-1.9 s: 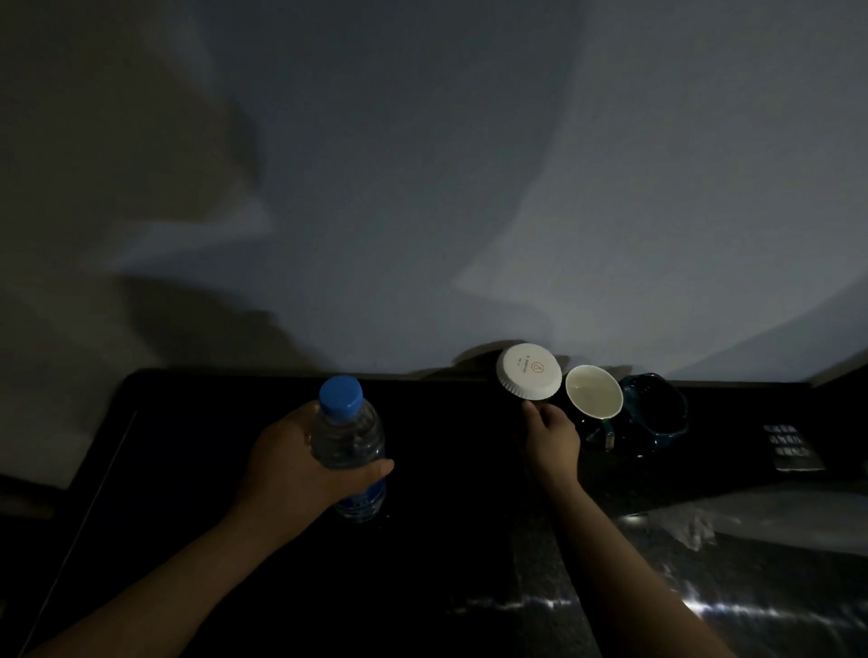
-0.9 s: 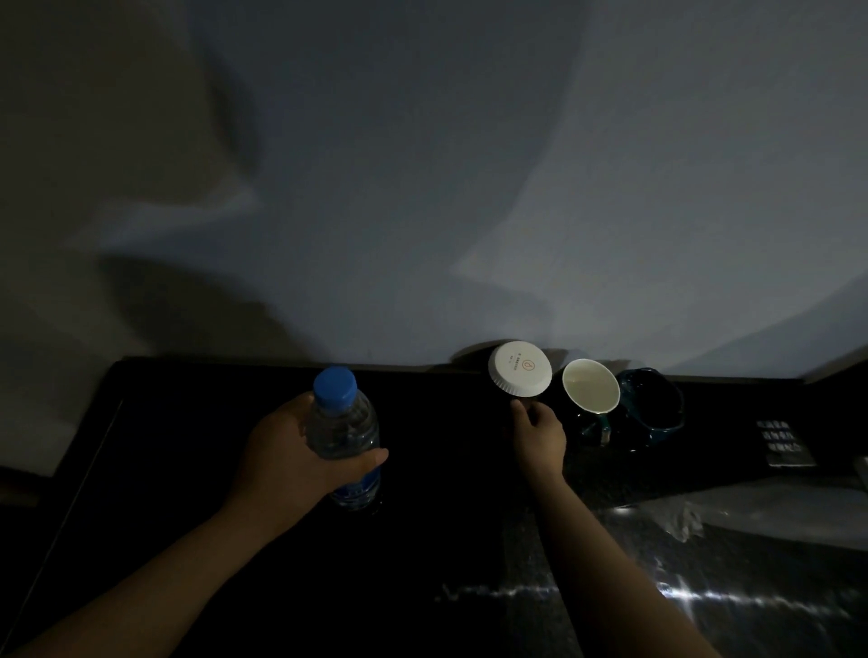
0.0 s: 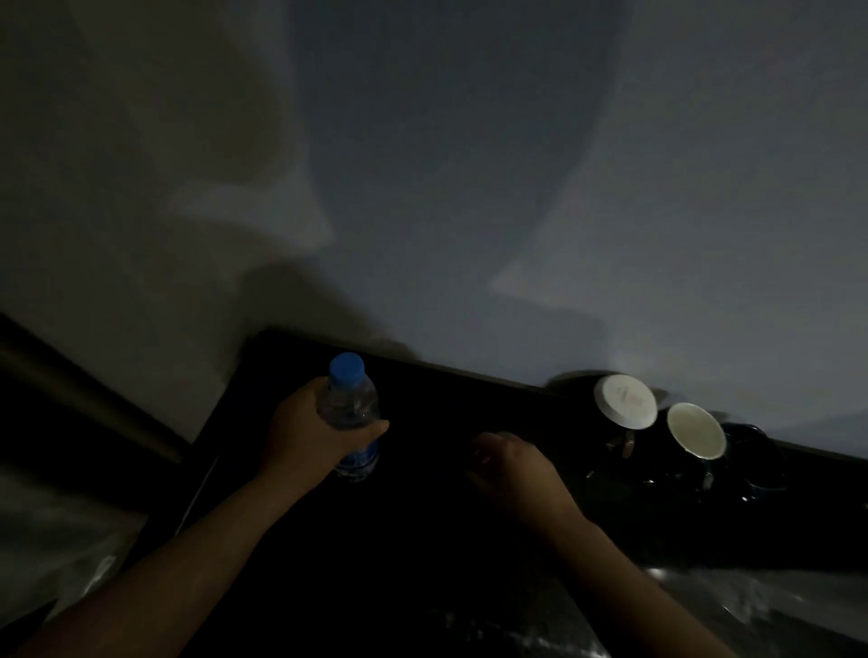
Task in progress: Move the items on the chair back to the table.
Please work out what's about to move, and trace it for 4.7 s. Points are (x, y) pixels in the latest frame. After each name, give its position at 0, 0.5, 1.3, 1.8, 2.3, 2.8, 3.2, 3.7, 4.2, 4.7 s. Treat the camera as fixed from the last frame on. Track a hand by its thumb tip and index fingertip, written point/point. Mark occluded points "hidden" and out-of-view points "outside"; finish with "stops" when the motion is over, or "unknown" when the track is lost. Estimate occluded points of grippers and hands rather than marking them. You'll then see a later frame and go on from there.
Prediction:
water bottle with blue cap: (351, 414) (299, 343) (308, 319) (304, 322) (306, 331) (306, 331) (306, 331) hidden hidden hidden
left hand: (381, 422)/(358, 392) (327, 343)/(303, 336) (336, 320)/(310, 303) (329, 358)/(308, 337) (391, 502)/(375, 458) outside/(525, 632) outside outside unknown
right hand: (463, 467)/(459, 442) (398, 426)/(403, 410) (400, 419)/(405, 404) (404, 421)/(410, 404) (481, 495)/(481, 466) outside/(617, 652) outside outside unknown

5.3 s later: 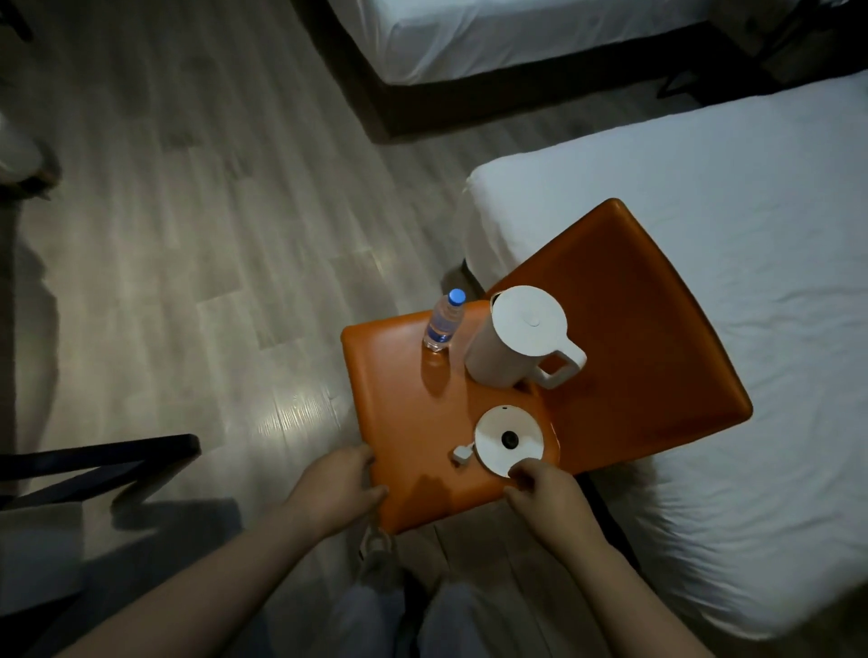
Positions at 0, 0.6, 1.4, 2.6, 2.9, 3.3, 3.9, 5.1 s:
water bottle with blue cap: (443, 320) (443, 320) (443, 320) (443, 315) (444, 315) (436, 334) (397, 385) outside
round white kettle base with plug: (509, 440) (509, 440) (510, 439) (507, 434) (507, 432) (504, 431) (493, 421) (324, 466)
left hand: (394, 480)/(386, 457) (439, 428)/(427, 406) (447, 421)/(436, 403) (468, 336)/(437, 308) (467, 324)/(444, 302) (455, 340)/(444, 323) (418, 389)/(403, 365) outside
right hand: (506, 484)/(507, 462) (528, 451)/(539, 442) (497, 433)/(538, 420) (500, 427)/(540, 413) (500, 424)/(540, 410) (497, 424)/(537, 408) (480, 415)/(526, 392) (302, 498)/(300, 385)

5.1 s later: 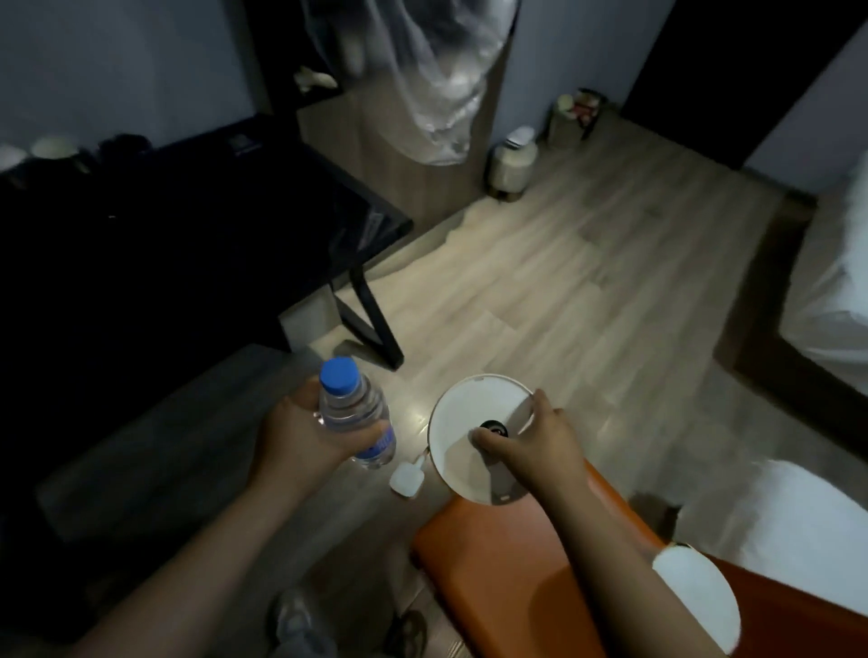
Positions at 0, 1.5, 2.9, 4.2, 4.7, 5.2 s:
water bottle with blue cap: (357, 412) outside outside outside outside outside
round white kettle base with plug: (491, 438) outside outside outside outside outside
left hand: (381, 434)/(360, 395) outside outside outside outside outside
right hand: (473, 432)/(528, 395) outside outside outside outside outside

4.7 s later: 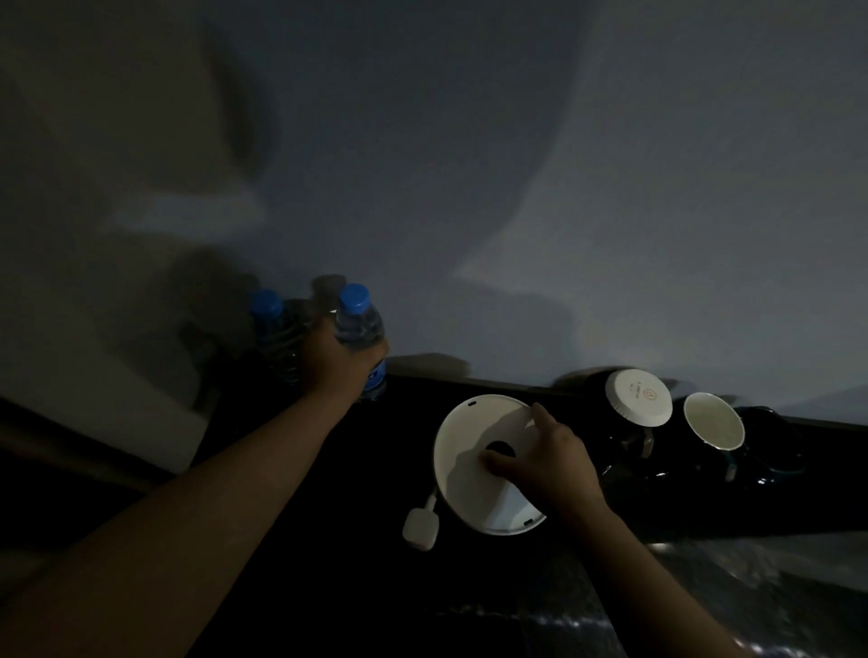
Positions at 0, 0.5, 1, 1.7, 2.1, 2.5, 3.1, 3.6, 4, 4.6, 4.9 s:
round white kettle base with plug: (498, 461) (496, 463) (496, 463) (535, 546) outside outside outside outside outside outside outside
left hand: (386, 341)/(358, 323) (383, 345)/(362, 329) (388, 354)/(363, 336) (407, 481)/(394, 434) (544, 623)/(541, 555) outside outside outside outside outside outside
right hand: (480, 451)/(529, 403) (481, 453)/(530, 400) (479, 455)/(528, 405) (520, 533)/(592, 479) outside outside outside outside outside outside outside

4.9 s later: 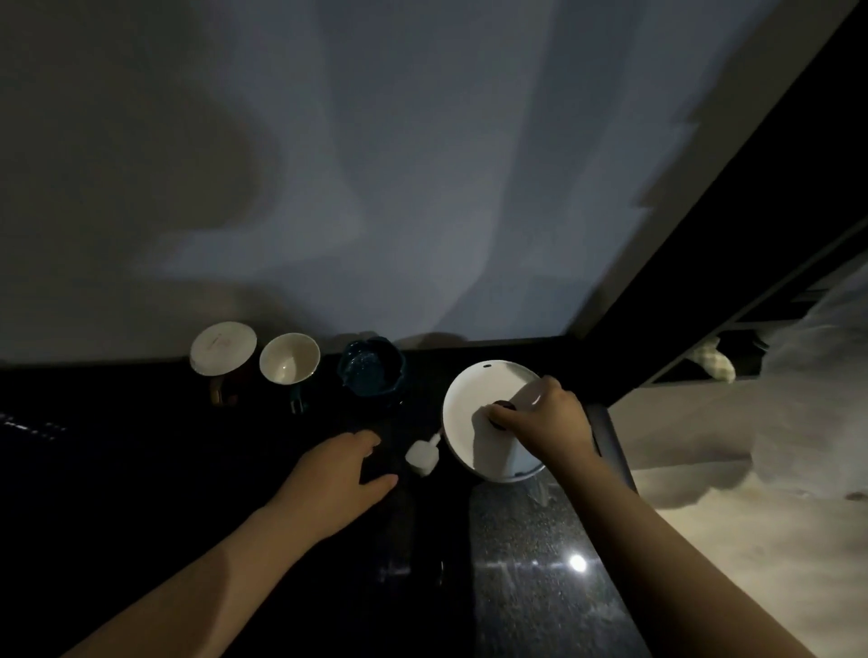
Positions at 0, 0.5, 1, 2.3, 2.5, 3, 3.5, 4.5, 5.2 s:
round white kettle base with plug: (500, 419) (478, 398) (462, 380) (451, 373) stops
left hand: (401, 473)/(388, 431) (436, 438)/(416, 418) (426, 436)/(412, 407) (414, 427)/(394, 402) (412, 424)/(391, 402) (412, 427)/(391, 406) (416, 419)/(394, 399) (409, 467)/(392, 435) outside/(555, 632)
right hand: (489, 408)/(537, 389) (467, 390)/(511, 376) (450, 375)/(486, 352) (456, 380)/(475, 336) (447, 387)/(474, 343) (478, 388)/(506, 359) (458, 415)/(493, 380) (493, 474)/(511, 439) outside

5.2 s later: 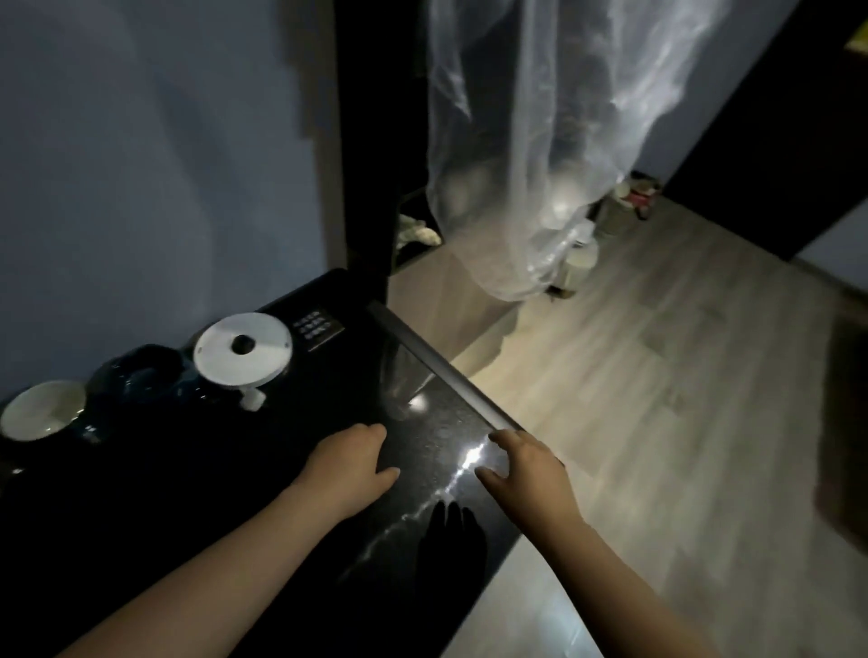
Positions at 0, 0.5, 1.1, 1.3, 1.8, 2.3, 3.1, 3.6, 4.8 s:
left hand: (404, 461)/(386, 431) (642, 645)/(617, 592) outside outside outside outside outside outside outside
right hand: (474, 460)/(486, 423) outside outside outside outside outside outside outside outside

